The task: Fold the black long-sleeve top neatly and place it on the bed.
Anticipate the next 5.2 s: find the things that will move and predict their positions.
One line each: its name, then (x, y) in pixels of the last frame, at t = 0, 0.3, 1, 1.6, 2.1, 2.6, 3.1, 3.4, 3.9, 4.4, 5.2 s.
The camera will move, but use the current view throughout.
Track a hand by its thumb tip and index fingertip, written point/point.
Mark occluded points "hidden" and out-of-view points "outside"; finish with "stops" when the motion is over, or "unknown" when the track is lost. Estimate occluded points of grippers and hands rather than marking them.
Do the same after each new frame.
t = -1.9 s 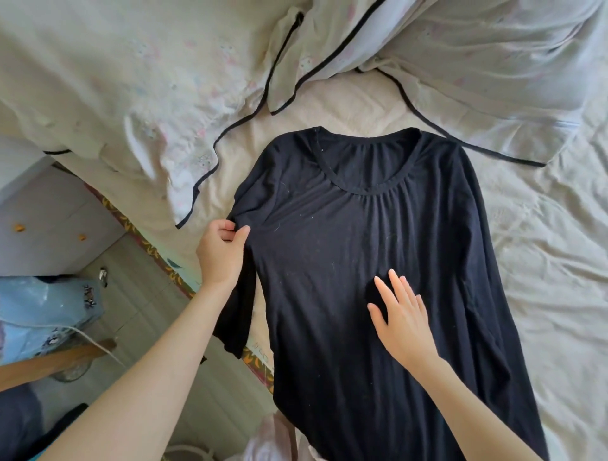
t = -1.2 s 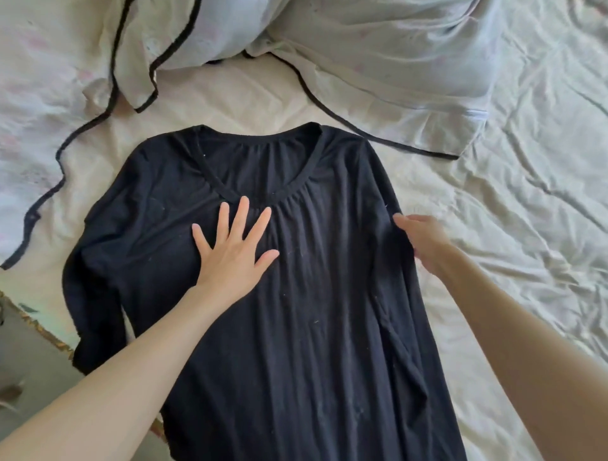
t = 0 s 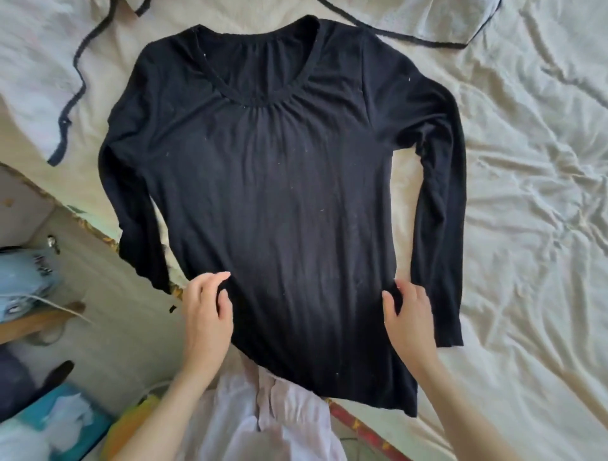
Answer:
black long-sleeve top: (285, 204) (283, 214) (274, 253) (275, 233) (281, 211) (243, 200) (191, 188) (184, 186) (265, 203) (247, 199) (287, 215)
left hand: (221, 290)/(225, 274) (218, 313)/(208, 298) (162, 381)/(168, 393) (156, 321)/(159, 302) (105, 196)/(107, 183) (42, 183)/(54, 182) outside outside (132, 176)/(128, 140) (179, 141)/(185, 130) (234, 232)/(242, 198)
right hand: (387, 292)/(397, 277) (397, 330)/(406, 332) (433, 387)/(426, 390) (338, 308)/(349, 280) (209, 221)/(210, 182) (200, 213)/(209, 184) (135, 186)/(137, 151) (159, 177)/(163, 137) (269, 248)/(280, 209) (293, 203)/(306, 184) (320, 209)/(315, 212)

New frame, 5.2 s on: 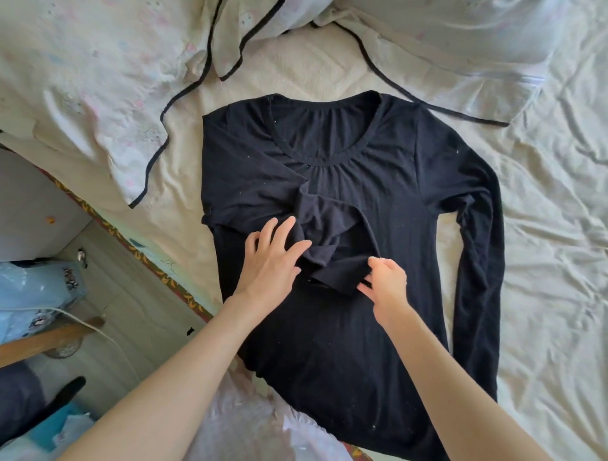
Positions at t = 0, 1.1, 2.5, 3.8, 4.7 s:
black long-sleeve top: (337, 266) (328, 258) (340, 263) (320, 236) (326, 258)
left hand: (288, 280)/(298, 249) (314, 287)/(333, 254) (209, 225)/(205, 219) (220, 222)/(216, 219) (381, 303)/(378, 279)
right hand: (369, 264)/(365, 268) (470, 261)/(468, 270) (375, 219)/(381, 207) (243, 100)/(239, 102) (472, 268)/(487, 253)

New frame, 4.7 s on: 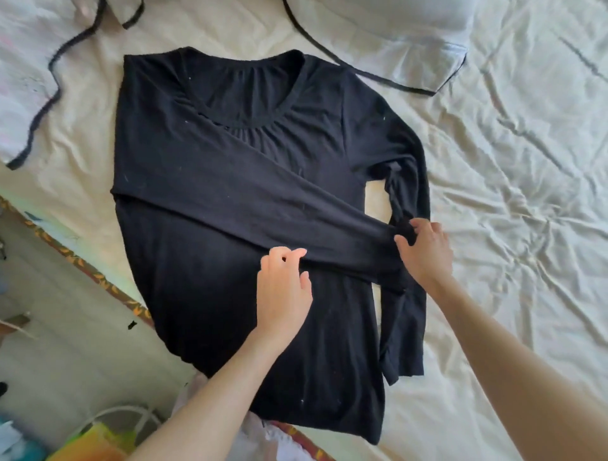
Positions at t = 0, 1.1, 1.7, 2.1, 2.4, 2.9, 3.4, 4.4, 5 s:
black long-sleeve top: (261, 233) (272, 243) (264, 239) (262, 241) (261, 237) (255, 231) (253, 227) (255, 225) (256, 222)
left hand: (305, 271)/(303, 247) (429, 231)/(440, 241) (238, 233)/(240, 223) (230, 196)/(232, 191) (212, 174)/(215, 167) (206, 163)/(198, 193) (209, 163)/(211, 186) (192, 165)/(174, 185) (305, 148)/(306, 145)
right hand: (399, 235)/(414, 220) (462, 265)/(446, 254) (400, 253)/(418, 246) (401, 243)/(397, 242) (349, 243)/(351, 225) (316, 252)/(344, 222) (327, 230)/(343, 217) (334, 212)/(337, 207) (369, 171)/(351, 174)

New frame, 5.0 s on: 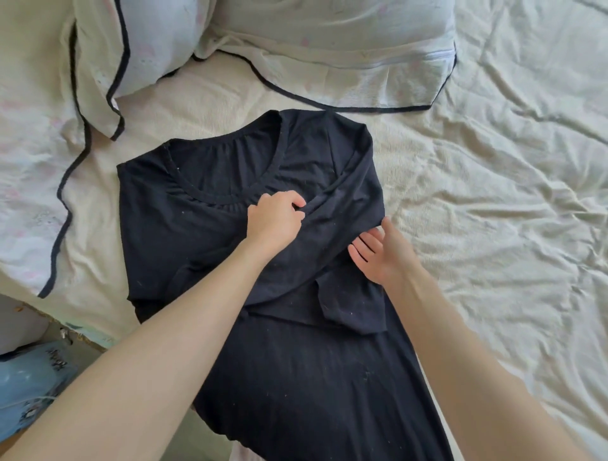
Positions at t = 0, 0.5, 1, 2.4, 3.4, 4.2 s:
black long-sleeve top: (271, 290) (271, 282) (272, 268) (253, 315) (249, 321) (237, 335)
left hand: (302, 206)/(304, 199) (276, 159)/(273, 155) (320, 116)/(324, 122) (154, 325)/(163, 328) (152, 407)/(161, 396) (137, 342)/(149, 347)
right hand: (375, 212)/(356, 220) (360, 210)/(337, 228) (355, 218)/(351, 220) (225, 330)/(236, 337) (181, 417)/(179, 407) (219, 386)/(221, 373)

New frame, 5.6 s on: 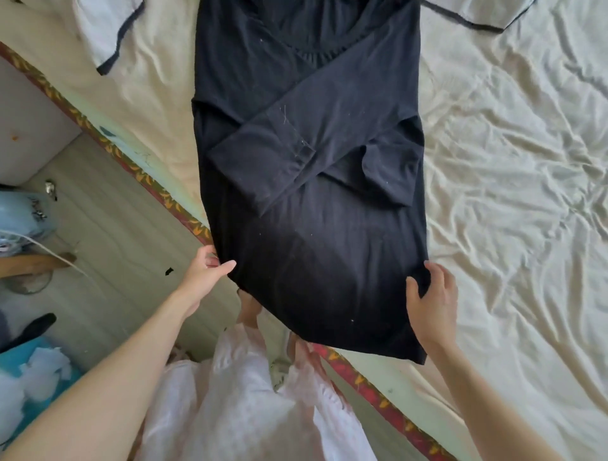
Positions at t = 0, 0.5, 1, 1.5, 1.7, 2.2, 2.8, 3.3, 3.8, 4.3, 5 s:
black long-sleeve top: (313, 166) (318, 183) (337, 153) (317, 97) (317, 94) (319, 94) (319, 71) (313, 86) (315, 78) (316, 129) (362, 139)
left hand: (235, 261)/(225, 250) (228, 322)/(228, 313) (174, 222)/(181, 228) (210, 110)/(195, 92) (221, 140)/(197, 94) (201, 64)/(220, 28) outside (218, 27)/(199, 22) (211, 121)/(207, 138) (194, 169)/(194, 186) (349, 117)/(344, 125)
right hand: (412, 279)/(426, 263) (411, 315)/(407, 322) (485, 221)/(480, 232) (433, 119)/(436, 120) (420, 137)/(433, 135) (423, 96)/(422, 78) outside (428, 46)/(438, 51) (412, 141)/(410, 156) (428, 198)/(422, 208) (405, 218)/(397, 202)

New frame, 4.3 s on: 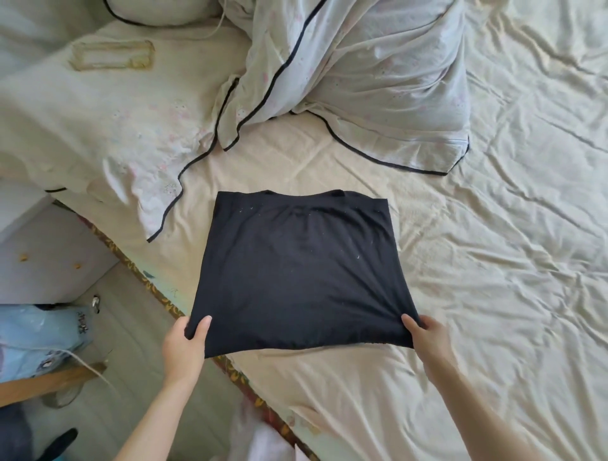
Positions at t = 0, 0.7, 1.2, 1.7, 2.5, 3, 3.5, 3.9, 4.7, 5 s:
black long-sleeve top: (302, 271) (337, 279) (369, 277) (370, 278) (368, 271) (372, 282) outside hidden hidden hidden
left hand: (208, 314)/(207, 327) (319, 277)/(317, 280) (381, 344)/(385, 314) (338, 343)/(344, 329) (358, 222)/(371, 203) (351, 227)/(366, 209) (440, 373)/(461, 340) outside unknown
right hand: (406, 318)/(403, 326) (385, 340)/(380, 321) (424, 336)/(413, 341) (390, 355)/(372, 362) (376, 326)/(382, 328) (405, 335)/(410, 334) outside unknown

